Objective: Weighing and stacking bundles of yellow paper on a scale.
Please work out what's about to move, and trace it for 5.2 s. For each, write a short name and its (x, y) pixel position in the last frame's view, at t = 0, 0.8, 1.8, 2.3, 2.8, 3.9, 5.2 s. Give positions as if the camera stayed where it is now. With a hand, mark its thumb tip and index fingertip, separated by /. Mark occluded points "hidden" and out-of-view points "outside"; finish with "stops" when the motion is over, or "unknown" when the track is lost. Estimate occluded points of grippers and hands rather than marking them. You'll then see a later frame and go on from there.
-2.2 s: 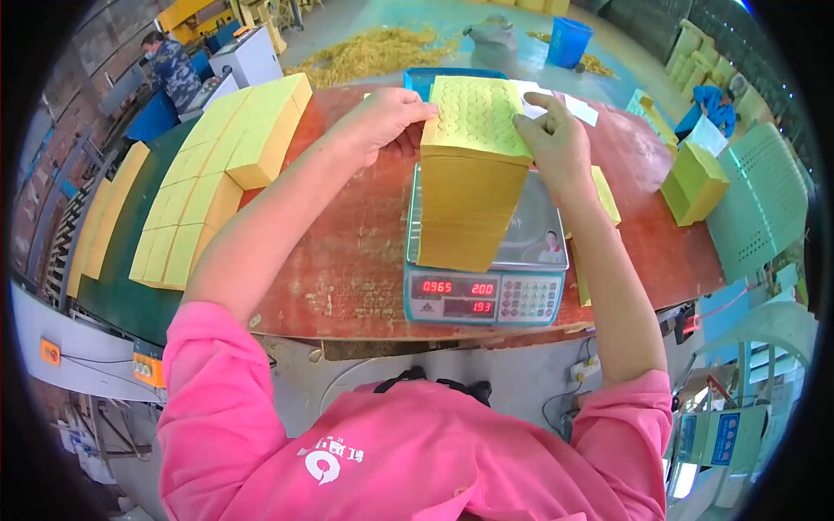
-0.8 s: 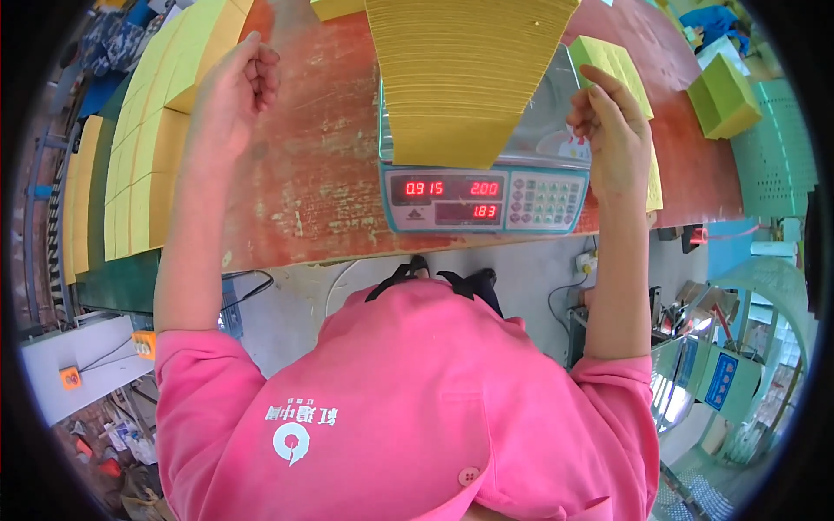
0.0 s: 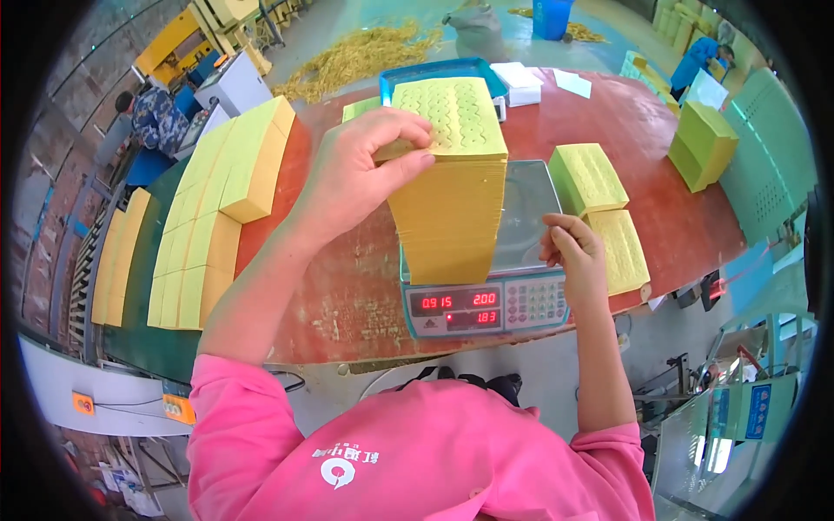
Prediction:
tall stack of yellow paper: (450, 195) (450, 195) (450, 195) (450, 195) (450, 195) (452, 222) (685, 148)
thin sheaf of yellow paper: (450, 120) (549, 146) (616, 246) stops
left hand: (422, 161)/(423, 145) (549, 224)/(548, 221) (606, 291)/(608, 266) (620, 297)/(622, 263) (378, 87)/(379, 95) (389, 154)/(404, 166) (677, 119)/(669, 133)
right hand: (556, 230)/(546, 220) (628, 230)/(587, 215) (641, 251)/(636, 231) (643, 252)/(643, 231) (488, 127)/(463, 135) (497, 289)/(473, 290) (678, 203)/(682, 195)

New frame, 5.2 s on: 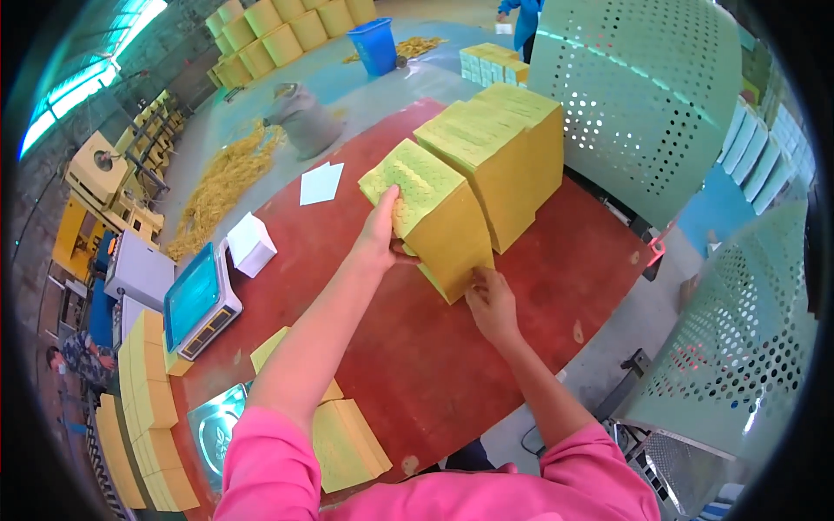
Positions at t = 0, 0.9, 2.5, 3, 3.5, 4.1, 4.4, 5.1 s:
bundle of yellow paper: hidden (134, 450) outside (199, 493) (195, 461) (203, 454) stops
bundle of yellow paper: hidden (146, 380) (146, 380) (146, 380) (146, 380) (152, 368) (163, 372) (205, 495)
left hand: (397, 185)/(414, 199) (199, 463)/(200, 446) (221, 518)/(200, 502) (206, 493)/(211, 473) (209, 486)/(229, 490) (151, 359)/(140, 353) (166, 372)/(156, 356) outside/(193, 512)
right hand: (471, 290)/(478, 271) (276, 483)/(263, 480) outside outside/(190, 509) (215, 485)/(187, 465) (237, 502)/(227, 493) (240, 505)/(229, 496) (206, 492)/(205, 479)

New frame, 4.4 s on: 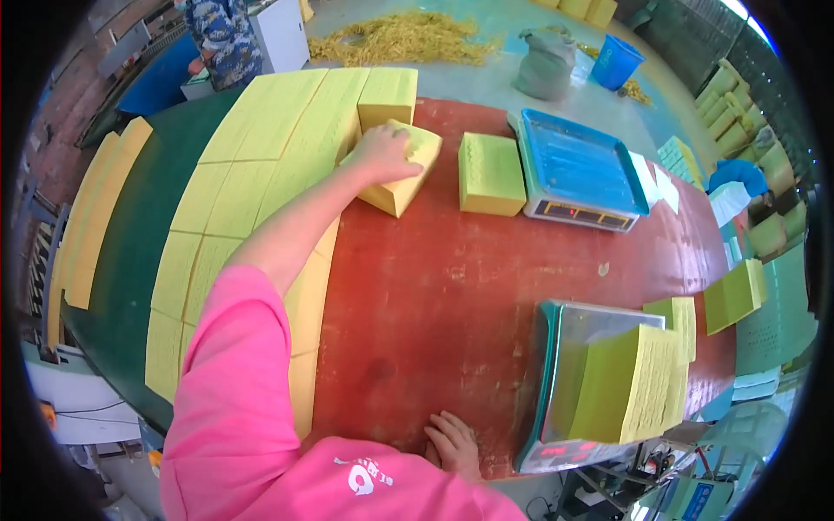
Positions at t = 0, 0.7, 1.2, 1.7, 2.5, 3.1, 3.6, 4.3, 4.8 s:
bundle of yellow paper: (395, 167) (393, 437) (399, 484) (419, 491) (680, 384) (674, 386) (661, 350) (663, 376) (663, 376)
left hand: (417, 174)/(401, 137) (360, 486)/(340, 459) (386, 501)/(377, 479) (374, 503)/(381, 482) (710, 361)/(669, 325) (699, 355)/(651, 320) (628, 334)/(624, 303) (381, 424)/(382, 414) (380, 431)/(383, 424)
right hand: (432, 443)/(428, 428) (435, 429)/(430, 399) (440, 493)/(442, 464) (468, 483)/(464, 454) (684, 351)/(667, 335) (676, 354)/(660, 339) (677, 327)/(643, 306) (642, 447)/(633, 441) (636, 448)/(630, 443)

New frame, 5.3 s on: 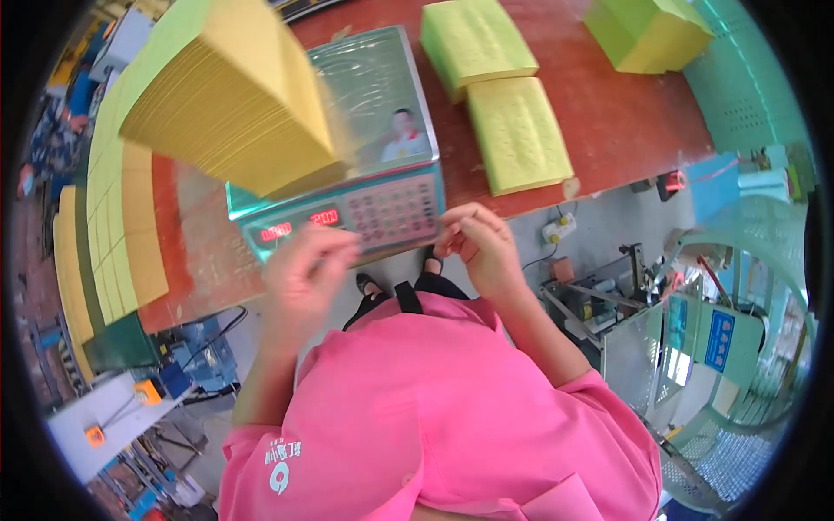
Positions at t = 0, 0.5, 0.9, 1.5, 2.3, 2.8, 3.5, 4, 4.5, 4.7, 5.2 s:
thin sheaf of yellow paper: (520, 132) (520, 132) (520, 132) (520, 132) (530, 172) (500, 230) (218, 264) (88, 102) (193, 13) (196, 14) (202, 11)
left hand: (344, 251)/(349, 244) (520, 186)/(525, 167) (522, 177)/(518, 167) (494, 76)/(493, 52) (527, 237)/(526, 231) (434, 268)/(429, 238) (203, 286)/(207, 277) (71, 154)/(85, 162) (153, 41)/(156, 59) (155, 43)/(162, 58) (162, 41)/(169, 61)
right hand: (468, 221)/(451, 218) (539, 247)/(527, 243) (539, 247)/(529, 243) (529, 248)/(519, 244) (567, 227)/(541, 219) (528, 259)/(526, 233) (250, 268)/(248, 262) (120, 71)/(131, 27) outside outside outside

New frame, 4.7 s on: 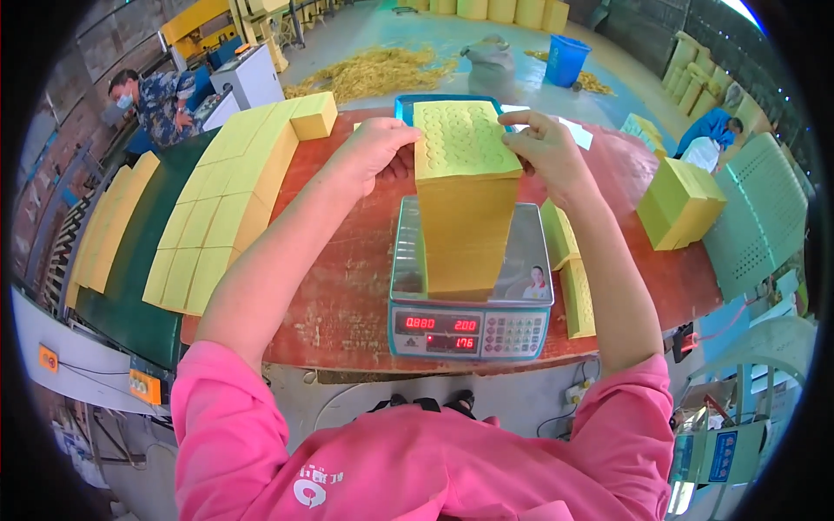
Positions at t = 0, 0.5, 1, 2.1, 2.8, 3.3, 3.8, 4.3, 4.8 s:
thin sheaf of yellow paper: (465, 139) (466, 139) (455, 150) hidden (446, 165) (443, 190) (622, 187) (642, 179) (647, 183)
bundle of yellow paper: (463, 260) (463, 260) (463, 260) (463, 260) (456, 267) (481, 281) (640, 239) (634, 236) (641, 238)
bundle of yellow paper: (467, 193) (467, 193) (467, 193) (467, 193) (464, 206) (469, 223) (648, 203) (651, 199) (656, 201)
left hand: (420, 132)/(418, 147) (422, 134)/(415, 152) (325, 251)/(326, 259) (307, 331)/(314, 340) (433, 143)/(439, 165) (427, 171)/(429, 186) (613, 167)/(599, 178) (642, 174)/(634, 186) (648, 229)/(625, 214)
right hand: (506, 139)/(502, 124) (510, 146)/(507, 131) (559, 223)/(550, 211) (573, 325)/(563, 321) (490, 240)/(492, 218) (492, 323)/(470, 315) (647, 257)/(634, 252) (644, 249)/(638, 246) (639, 265)/(643, 255)

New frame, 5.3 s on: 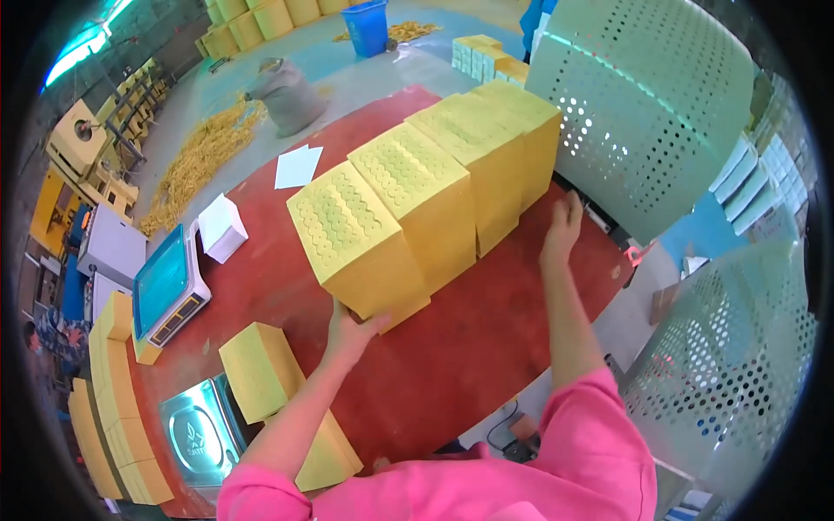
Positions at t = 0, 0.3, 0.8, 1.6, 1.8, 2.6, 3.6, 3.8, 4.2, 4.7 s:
tall stack of yellow paper: (420, 208) (439, 206) (387, 142) (347, 118) (347, 118) hidden hidden hidden hidden hidden
thin sheaf of yellow paper: (341, 221) (363, 227) (311, 143) hidden hidden hidden hidden hidden hidden hidden
bundle of yellow paper: (388, 300) (404, 303) (357, 217) (411, 141) stops
bundle of yellow paper: (361, 254) (378, 259) (331, 167) (379, 111) stops
bundle of yellow paper: (115, 315) (115, 315) (115, 315) (115, 315) (115, 315) (115, 315) (120, 310) (126, 302) (138, 360) (208, 505)
tall stack of yellow paper: (476, 169) (490, 167) (441, 120) hidden hidden hidden hidden hidden hidden hidden
tall stack of yellow paper: (524, 141) (534, 139) (484, 99) hidden hidden hidden hidden hidden hidden hidden
left hand: (388, 315)/(357, 282) (405, 317)/(377, 291) (354, 221)/(346, 205) (287, 317)/(262, 275) (215, 394)/(204, 372) (151, 486)/(150, 477) (116, 298)/(112, 290) (126, 288)/(124, 279) (137, 348)/(130, 334) (197, 508)/(177, 487)
right hand: (559, 210)/(570, 196) (563, 163)/(555, 161) (507, 116)/(504, 117) (476, 171)/(476, 161) (451, 189)/(451, 178) (223, 514)/(210, 506) (219, 503)/(224, 485) (236, 514)/(227, 495) (220, 497)/(210, 488) outside/(241, 518)

